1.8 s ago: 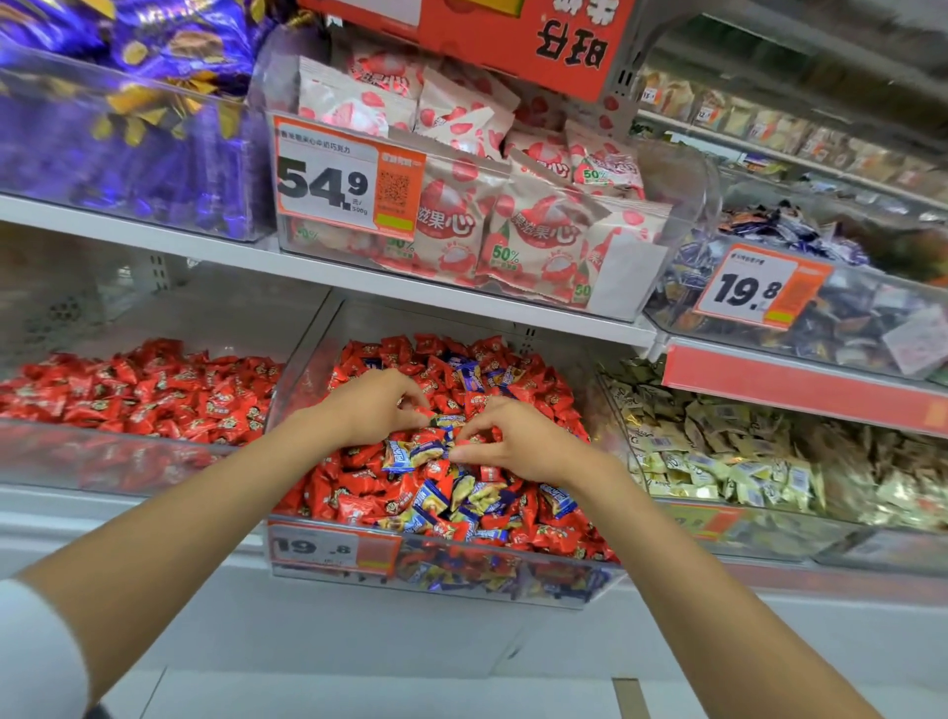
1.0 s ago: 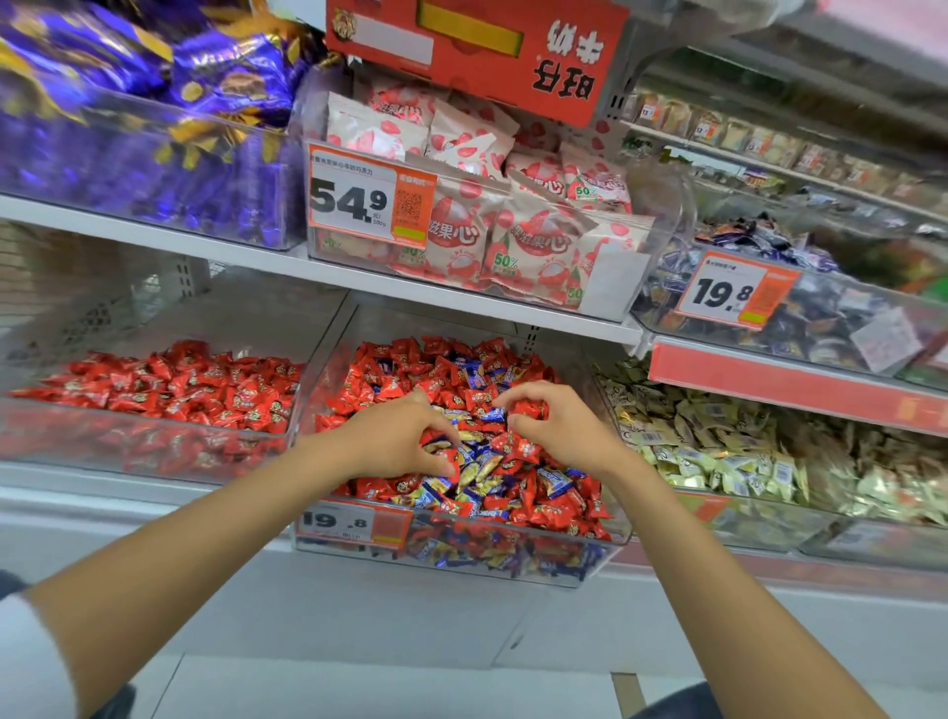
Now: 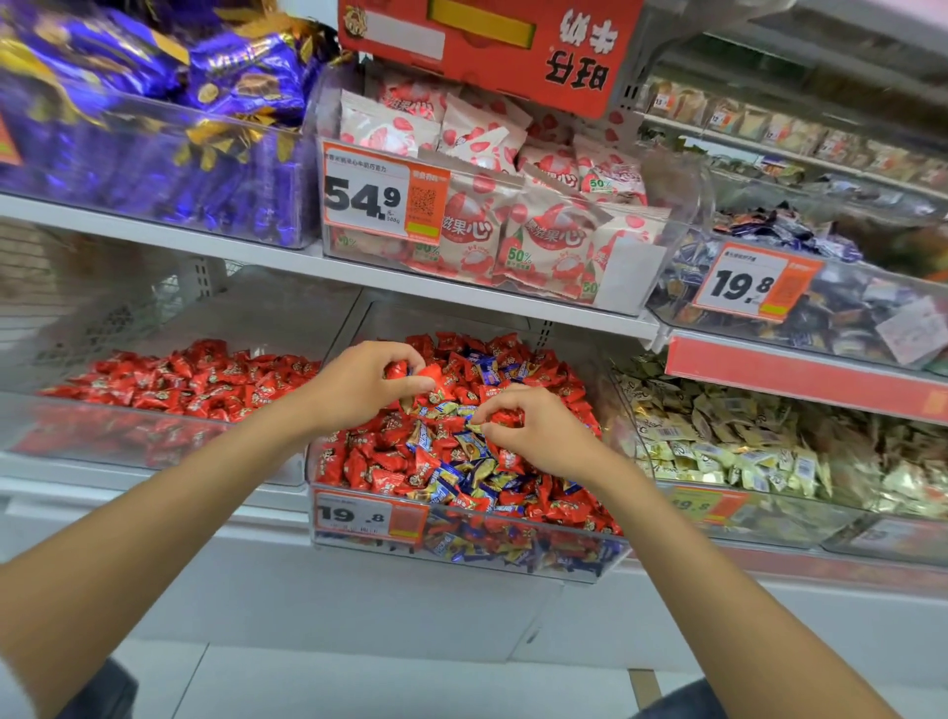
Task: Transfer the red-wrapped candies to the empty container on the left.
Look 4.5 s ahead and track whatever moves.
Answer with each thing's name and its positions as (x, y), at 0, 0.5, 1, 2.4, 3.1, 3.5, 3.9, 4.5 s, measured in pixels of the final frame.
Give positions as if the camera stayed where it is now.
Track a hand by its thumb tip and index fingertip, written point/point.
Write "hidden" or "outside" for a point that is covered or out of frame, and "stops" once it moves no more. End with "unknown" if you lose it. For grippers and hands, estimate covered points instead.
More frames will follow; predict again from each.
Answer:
handful of red-wrapped candies: (415, 374) (365, 352) (353, 349) (335, 360) (119, 329) hidden hidden hidden
handful of red-wrapped candies: (505, 418) (454, 420) (449, 425) (497, 377) (229, 319) hidden hidden hidden
left hand: (438, 382)/(419, 393) (394, 359)/(394, 337) (383, 352)/(388, 344) (363, 368)/(365, 358) (141, 339)/(142, 325) (234, 365)/(239, 346) (457, 443)/(458, 398) (426, 411)/(425, 395)
right hand: (478, 424)/(469, 424) (422, 431)/(419, 421) (425, 437)/(415, 422) (472, 372)/(474, 370) (193, 334)/(204, 314) (348, 362)/(342, 350) (522, 411)/(510, 405) (441, 436)/(444, 423)

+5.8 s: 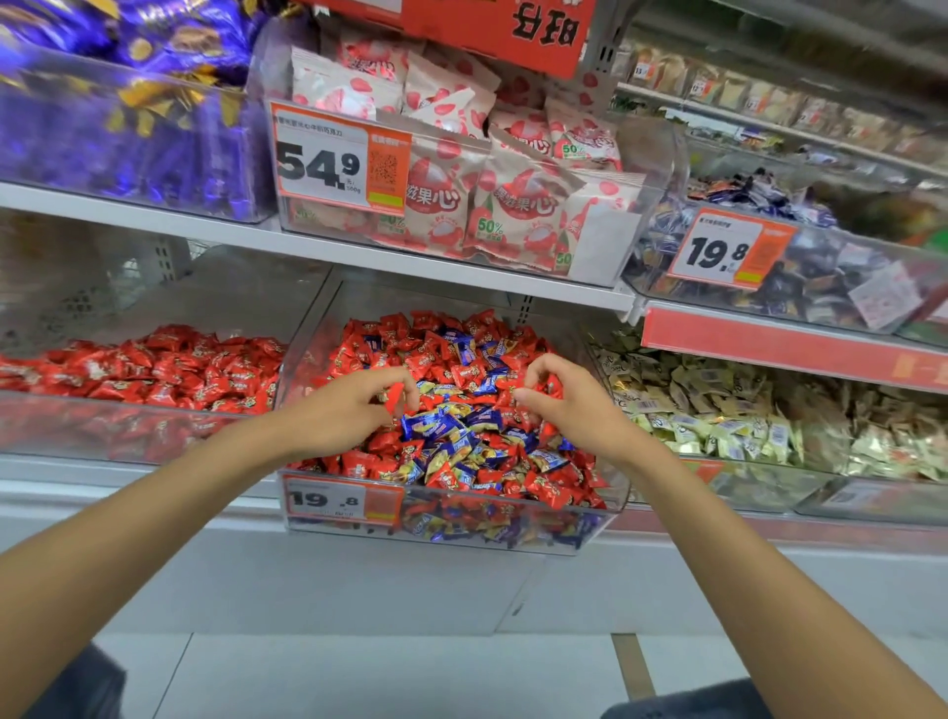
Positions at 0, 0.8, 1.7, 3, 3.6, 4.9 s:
handful of red-wrapped candies: (390, 396) (390, 426) (406, 340) (107, 308) hidden hidden
handful of red-wrapped candies: (548, 385) (505, 418) (482, 355) (212, 309) hidden hidden
left hand: (390, 412)/(417, 413) (419, 454)/(413, 443) (420, 343)/(420, 336) (124, 329)/(113, 317) (394, 356)/(402, 326) (406, 360)/(420, 361)
right hand: (514, 390)/(527, 394) (469, 428)/(479, 435) (453, 371)/(468, 359) (163, 333)/(196, 321) (485, 363)/(472, 362) (456, 352)/(450, 347)

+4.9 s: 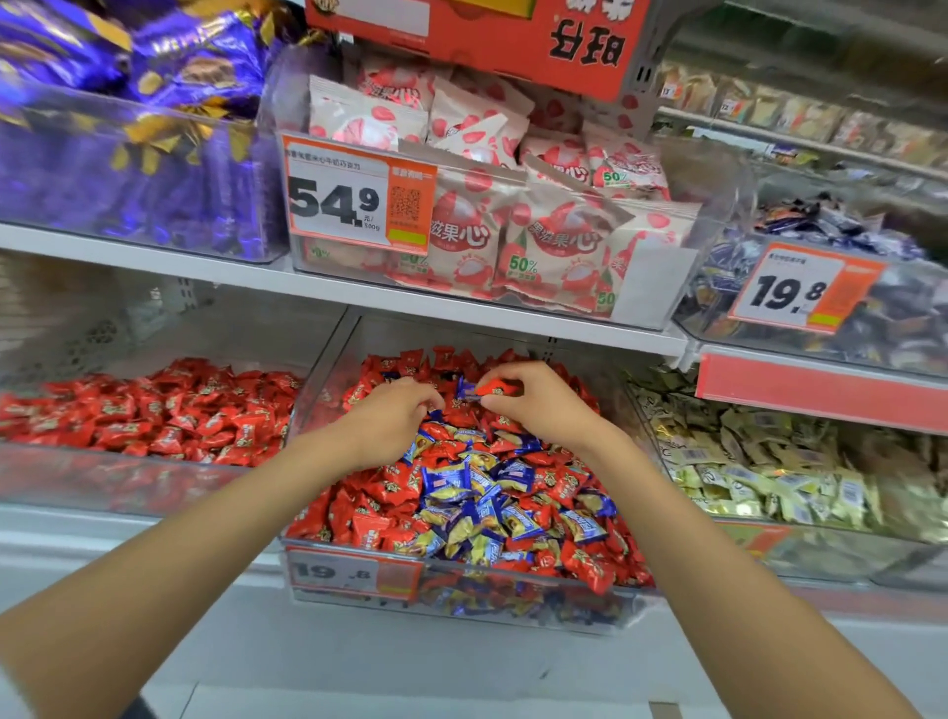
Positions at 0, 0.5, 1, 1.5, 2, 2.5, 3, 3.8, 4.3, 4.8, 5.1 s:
handful of red-wrapped candies: (430, 408) (433, 422) (421, 402) (350, 367) (287, 378) (219, 367) (32, 374) hidden hidden hidden hidden
handful of red-wrapped candies: (501, 388) (550, 406) (489, 417) (417, 438) (364, 459) (399, 416) (206, 348) hidden hidden hidden hidden
handful of red-wrapped candies: hidden hidden hidden hidden hidden hidden hidden hidden (404, 463) (426, 459) (414, 452)
left hand: (425, 404)/(441, 403) (452, 433)/(445, 423) (433, 400)/(443, 378) (368, 371)/(384, 340) (306, 374)/(320, 349) (237, 359)/(247, 333) (70, 374)/(67, 346) (420, 511)/(419, 438) (430, 475)/(439, 440) (453, 479)/(459, 440) (445, 470)/(446, 424)
right hand: (481, 395)/(474, 389) (524, 403)/(520, 410) (467, 434)/(460, 417) (371, 462)/(390, 438) (327, 484)/(342, 466) (385, 415)/(378, 406) (148, 365)/(184, 336) (494, 421)/(479, 417) (534, 459)/(529, 457) (539, 529)/(543, 462) (524, 465)/(523, 408)

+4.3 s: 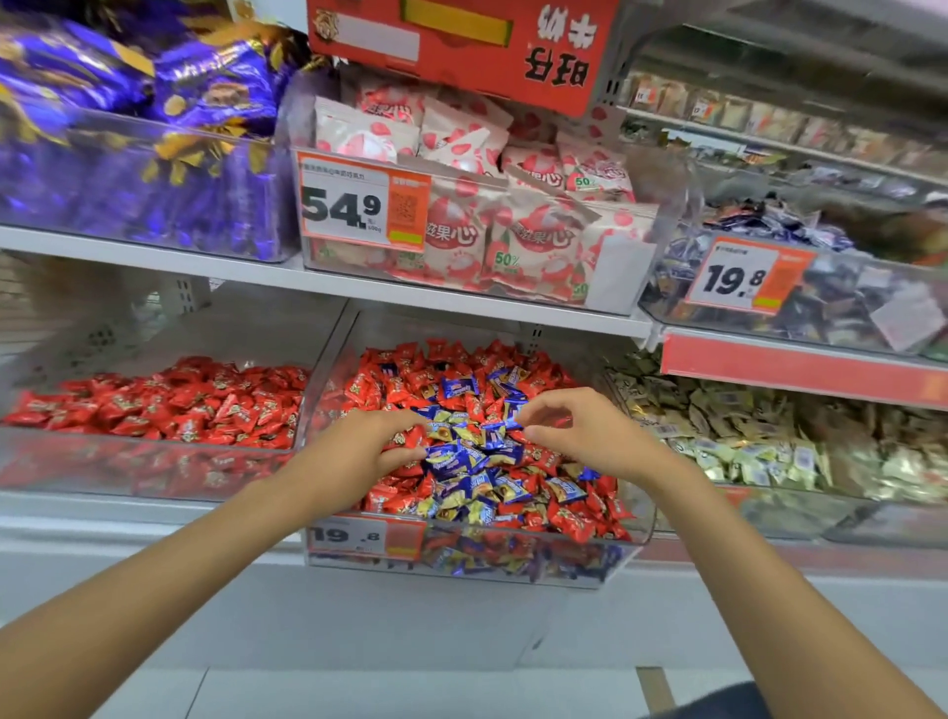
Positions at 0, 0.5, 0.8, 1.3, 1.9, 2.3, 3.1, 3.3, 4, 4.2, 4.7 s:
handful of red-wrapped candies: (406, 439) (425, 435) (414, 429) (413, 425) (483, 422) (471, 431) (293, 351) (158, 328) hidden hidden hidden
handful of red-wrapped candies: hidden hidden hidden hidden (551, 447) (553, 484) (436, 390) (295, 351) hidden hidden hidden
left hand: (429, 448)/(436, 419) (449, 451)/(453, 418) (442, 444)/(442, 405) (444, 445)/(437, 409) (512, 449)/(515, 412) (490, 453)/(483, 447) (321, 358)/(306, 369) (184, 327)/(169, 343) (350, 374)/(355, 356) (440, 401)/(440, 379) (438, 500)/(413, 458)
right hand: (520, 431)/(517, 430) (527, 495)/(529, 438) (512, 438)/(510, 389) (548, 422)/(542, 341) (528, 462)/(544, 445) (526, 520)/(534, 495) (411, 398)/(405, 386) (271, 366)/(264, 350) (458, 422)/(446, 414) (528, 430)/(515, 423) (538, 455)/(524, 433)

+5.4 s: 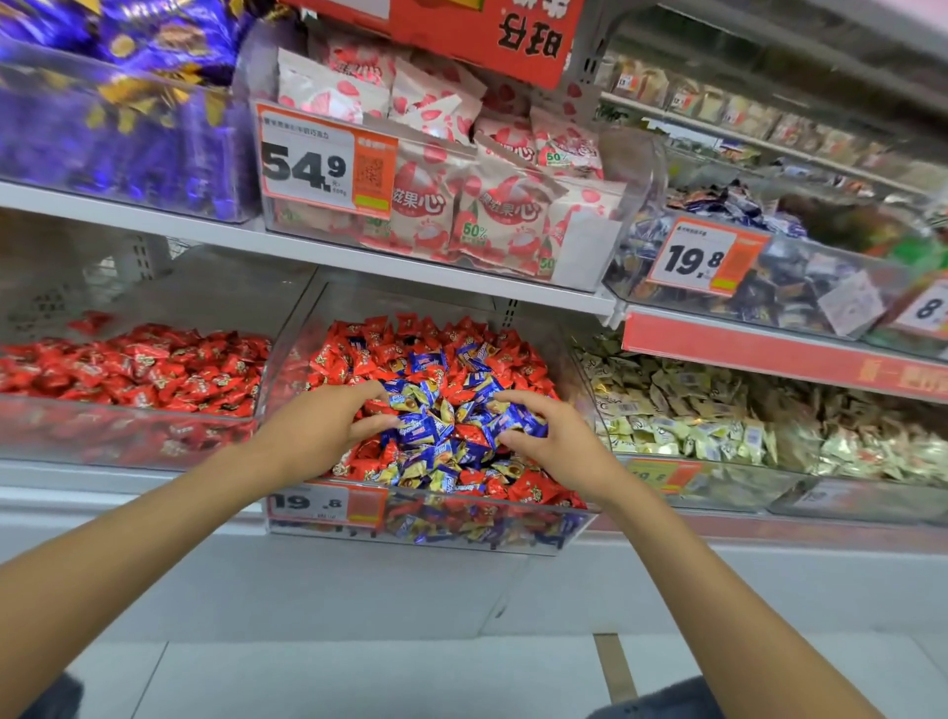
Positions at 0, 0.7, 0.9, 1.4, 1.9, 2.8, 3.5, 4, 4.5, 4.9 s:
handful of red-wrapped candies: (375, 409) (387, 364) (392, 359) (397, 358) (445, 382) (456, 391) (448, 394) (264, 311) hidden hidden
handful of red-wrapped candies: hidden hidden hidden (499, 375) (537, 380) (540, 392) (522, 394) (378, 361) hidden hidden
blue-wrapped candy: (521, 422) (541, 376) hidden hidden hidden hidden hidden hidden hidden hidden
left hand: (398, 417)/(387, 405) (409, 358)/(397, 355) (414, 354)/(403, 348) (421, 358)/(418, 356) (466, 397)/(461, 389) (472, 403)/(490, 375) (467, 405)/(474, 395) (290, 324)/(296, 309) (124, 339)/(120, 290) (330, 363)/(310, 322)
right hand: (497, 432)/(489, 398) (512, 367)/(506, 372) (491, 336)/(484, 320) (480, 387)/(485, 371) (518, 378)/(516, 382) (514, 391)/(518, 390) (512, 402)/(506, 385) (355, 371)/(365, 346) (180, 344)/(188, 307) (473, 399)/(492, 361)

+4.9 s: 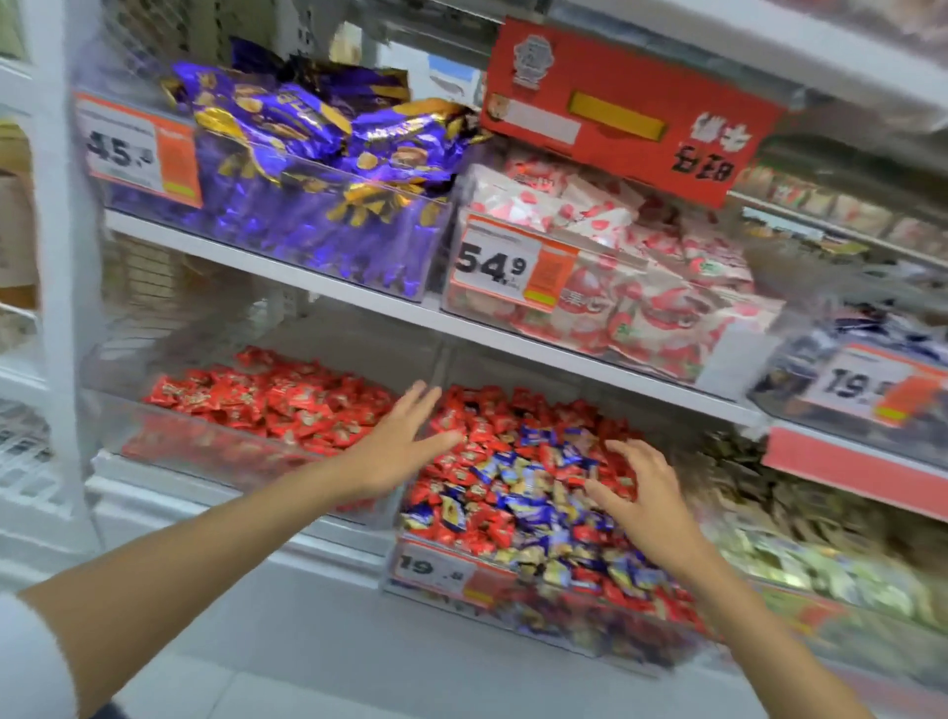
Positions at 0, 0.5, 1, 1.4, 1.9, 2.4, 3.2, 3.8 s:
handful of red-wrapped candies: hidden hidden hidden hidden (500, 426) (502, 423) (533, 451) (536, 481)
handful of red-wrapped candies: hidden hidden hidden hidden hidden (600, 454) (594, 483) (605, 501)
left hand: (460, 431)/(439, 386) (442, 433)/(439, 381) (452, 429)/(441, 381) (536, 439)/(546, 397) (516, 438)/(525, 424) (532, 440)/(518, 432) (561, 461)/(555, 472) (565, 504)/(565, 501)
right hand: (586, 486)/(604, 448) (562, 450)/(596, 433) (483, 444)/(481, 417) (617, 477)/(599, 461) (529, 444)/(538, 411) (580, 452)/(568, 441) (577, 470)/(576, 487) (575, 507)/(570, 509)

